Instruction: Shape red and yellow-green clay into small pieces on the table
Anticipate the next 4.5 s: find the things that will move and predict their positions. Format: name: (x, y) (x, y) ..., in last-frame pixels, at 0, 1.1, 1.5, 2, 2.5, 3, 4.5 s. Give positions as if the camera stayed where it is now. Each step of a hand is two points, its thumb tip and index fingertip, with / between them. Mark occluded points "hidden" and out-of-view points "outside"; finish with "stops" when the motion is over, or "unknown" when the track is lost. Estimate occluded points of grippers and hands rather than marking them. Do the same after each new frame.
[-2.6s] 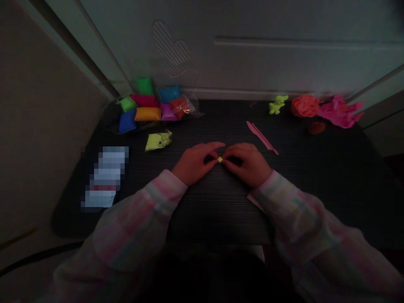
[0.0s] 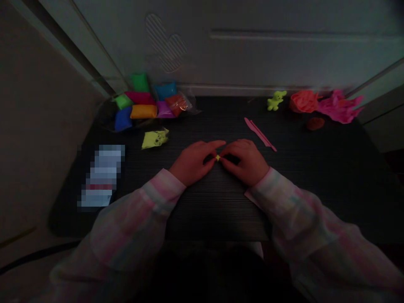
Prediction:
left hand: (214, 160)/(225, 144) (214, 160)/(223, 142) (215, 160)/(223, 142) (212, 158)/(221, 140) (212, 157)/(220, 141) (210, 158)/(219, 138) (213, 160)/(222, 142)

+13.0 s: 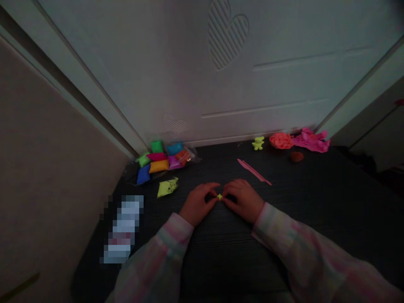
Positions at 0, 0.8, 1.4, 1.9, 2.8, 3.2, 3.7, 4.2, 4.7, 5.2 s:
small yellow-green clay piece: (220, 197) (220, 198) (220, 198) (220, 198) (220, 198) (221, 195) (221, 192) (221, 194) (218, 188) (221, 191)
right hand: (223, 200)/(222, 198) (224, 199)/(221, 198) (223, 199)/(221, 199) (224, 200)/(221, 198) (224, 201)/(222, 199) (224, 199)/(223, 196) (227, 194)/(223, 193) (227, 194)/(224, 192) (226, 196)/(222, 190) (225, 195)/(223, 193)

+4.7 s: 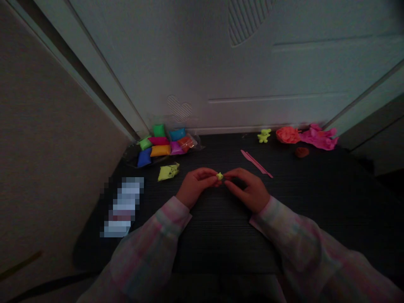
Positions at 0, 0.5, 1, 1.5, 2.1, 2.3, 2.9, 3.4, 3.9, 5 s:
small yellow-green clay piece: (220, 176) (223, 178) (222, 178) (221, 175) (219, 163) stops
left hand: (219, 180)/(217, 176) (222, 183)/(219, 179) (222, 183)/(221, 179) (220, 177)/(219, 175) (219, 167)/(218, 164) stops
right hand: (227, 184)/(223, 178) (226, 182)/(224, 181) (225, 182)/(224, 183) (224, 178)/(221, 177) (222, 167)/(220, 167) (223, 167)/(221, 167) stops

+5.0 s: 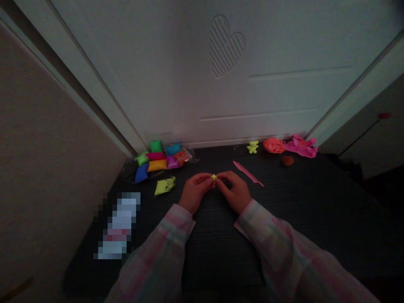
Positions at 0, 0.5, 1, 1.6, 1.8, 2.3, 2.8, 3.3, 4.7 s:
small yellow-green clay piece: (214, 177) (215, 176) (212, 176) (214, 182) (214, 183) (214, 185) (215, 185) (215, 188) (213, 185)

